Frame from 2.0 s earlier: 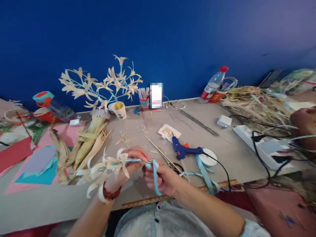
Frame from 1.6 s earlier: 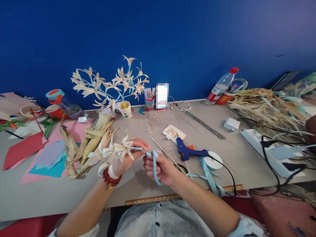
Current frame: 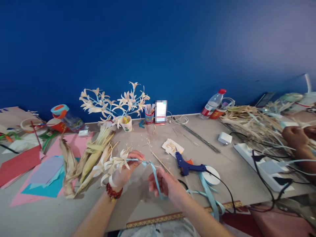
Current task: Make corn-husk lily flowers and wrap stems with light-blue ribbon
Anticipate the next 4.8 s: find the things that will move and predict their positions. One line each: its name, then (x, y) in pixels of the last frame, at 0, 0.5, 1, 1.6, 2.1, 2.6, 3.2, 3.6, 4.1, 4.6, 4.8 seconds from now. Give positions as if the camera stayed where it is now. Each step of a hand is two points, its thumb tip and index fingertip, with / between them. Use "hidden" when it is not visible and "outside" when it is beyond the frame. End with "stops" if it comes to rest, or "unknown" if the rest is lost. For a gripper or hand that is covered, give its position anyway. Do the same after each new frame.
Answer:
corn-husk lily sprig with blue stem: (118, 163) (115, 160) (118, 155) (130, 156) (133, 153) (140, 150) (145, 147) (145, 148) (149, 147) (146, 151) (144, 154)
light-blue ribbon: (157, 180) (160, 168) (157, 194) (157, 195) (157, 195) (157, 196) (155, 196) (156, 194) (155, 194) (154, 194) (153, 196)
left hand: (140, 161)/(140, 161) (141, 162)/(141, 163) (141, 160)/(141, 161) (151, 167)/(150, 167) (152, 169)/(152, 169) (152, 169)/(154, 166) (153, 166)/(151, 167) (152, 166)/(152, 165) (153, 172)/(151, 172) (155, 173)/(150, 179) (153, 174)/(148, 180)
right hand: (158, 169)/(149, 181) (166, 171)/(163, 171) (170, 168)/(167, 170) (152, 167)/(153, 171) (154, 170)/(155, 173) (155, 169)/(157, 173) (154, 171)/(155, 175) (153, 169)/(155, 172) (154, 168)/(157, 171) (152, 172)/(155, 175) (151, 174)/(153, 177)

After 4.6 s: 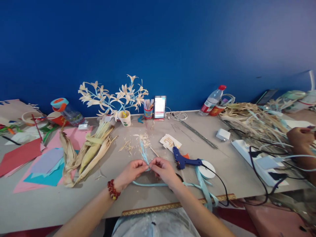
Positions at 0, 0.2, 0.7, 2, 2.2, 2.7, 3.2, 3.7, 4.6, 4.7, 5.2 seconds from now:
corn-husk lily sprig with blue stem: (143, 145) (141, 147) (139, 147) (138, 148) (138, 148) (139, 149) (138, 148) (139, 150) (138, 153) stops
light-blue ribbon: (149, 185) (148, 187) (147, 183) (146, 188) (148, 185) (151, 207) (148, 205) (147, 205) (141, 206) stops
black-handled scissors: (179, 178) (179, 178) (179, 178) (179, 178) (179, 178) (173, 180) (179, 186) (169, 182) (146, 172) (145, 170) (140, 160)
left hand: (151, 165)/(146, 171) (149, 167)/(144, 172) (146, 165)/(142, 170) (144, 166)/(140, 170) (143, 165)/(141, 169) (144, 166)/(141, 170) (144, 165)/(141, 170) (145, 167)/(142, 170) (146, 170)/(144, 174) stops
right hand: (148, 165)/(152, 168) (147, 167)/(149, 170) (147, 165)/(147, 167) (167, 175)/(167, 174) (177, 187)/(172, 186) (178, 185)/(177, 180) (190, 199)/(188, 193) (179, 209)/(176, 205) (152, 195)/(162, 201) (152, 193)/(161, 200) (154, 184)/(159, 199)

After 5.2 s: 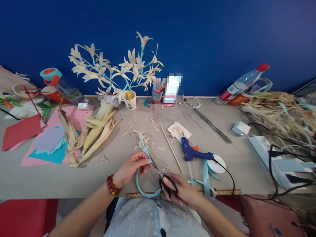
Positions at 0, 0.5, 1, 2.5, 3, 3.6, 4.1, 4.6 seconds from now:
right hand: (161, 177)/(165, 189) (162, 180)/(167, 190) (162, 180)/(167, 188) (158, 181)/(166, 186) (157, 180)/(167, 186) (155, 179)/(164, 184) (156, 180)/(165, 184) (158, 181)/(163, 186)

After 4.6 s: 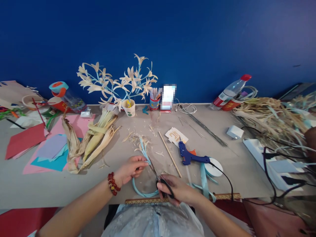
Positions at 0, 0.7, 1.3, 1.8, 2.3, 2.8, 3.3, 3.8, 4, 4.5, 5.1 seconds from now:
corn-husk lily sprig with blue stem: (142, 143) (144, 144) (144, 145) (142, 145) (142, 144) (142, 146) (142, 146) (142, 146) (142, 146) (142, 146) (139, 129)
light-blue ribbon: (144, 196) (143, 194) (143, 195) (143, 194) (143, 192) (143, 185) (150, 176) (147, 186) stops
black-handled scissors: (159, 178) (157, 178) (156, 177) (156, 175) (156, 175) (160, 189) (186, 207) (168, 156) (162, 150) (158, 150) (158, 150)
left hand: (150, 163)/(144, 165) (150, 165)/(145, 167) (152, 167)/(146, 169) (150, 166)/(145, 167) (150, 166)/(145, 167) (136, 159)/(134, 162) (135, 161)/(136, 163) (144, 163)/(144, 167) (143, 162)/(143, 166) (139, 161)/(140, 164) (148, 145)/(146, 149)
right hand: (156, 184)/(161, 190) (151, 184)/(160, 187) (151, 181)/(159, 188) (152, 178)/(159, 188) (150, 181)/(161, 187) (159, 202)/(166, 201) (198, 225)/(194, 209) (162, 155)/(169, 154) (160, 150)/(163, 146) (149, 161)/(150, 159) (150, 151)/(150, 150)

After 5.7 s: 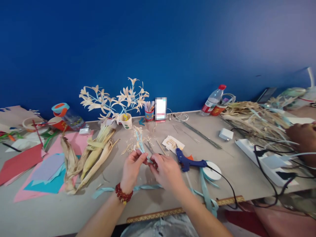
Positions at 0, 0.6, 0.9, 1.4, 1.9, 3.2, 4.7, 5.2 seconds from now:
corn-husk lily sprig with blue stem: (140, 140) (138, 140) (138, 140) (139, 142) (142, 143) (154, 144) (148, 143) (146, 142)
left hand: (147, 152)/(144, 157) (147, 157)/(144, 159) (147, 158)/(145, 159) (147, 160)/(146, 161) (151, 161)/(149, 162) (151, 160)/(150, 159) (146, 160)/(146, 160) (147, 157)/(147, 156)
right hand: (152, 163)/(152, 162) (152, 166)/(153, 169) (150, 177)/(152, 168) (150, 178)/(154, 172) (150, 173)/(157, 176) (153, 154)/(154, 152) (150, 158)/(152, 162) (148, 161)/(149, 164)

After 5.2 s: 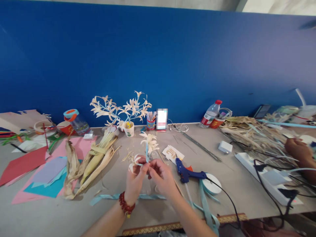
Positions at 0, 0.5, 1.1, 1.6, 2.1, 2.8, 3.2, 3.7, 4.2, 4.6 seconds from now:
corn-husk lily sprig with blue stem: (147, 149) (148, 150) (146, 152) (150, 151) (151, 156) (149, 158) (147, 154) (149, 154) (149, 158) (147, 161)
left hand: (147, 163)/(147, 162) (148, 163)/(147, 162) (147, 162)/(144, 161) (149, 163)/(147, 164) (151, 164)/(150, 163) (150, 164)/(148, 165) (146, 160)/(146, 161) (148, 162)/(147, 160) (150, 166)/(149, 169) (150, 168)/(152, 168)
right hand: (148, 166)/(149, 170) (151, 159)/(153, 160) (152, 164)/(152, 165) (158, 153)/(158, 151) (154, 158)/(157, 158) (153, 157)/(153, 158) (164, 153)/(162, 152) (155, 158)/(152, 158) (154, 161)/(154, 166) (152, 163)/(151, 168)

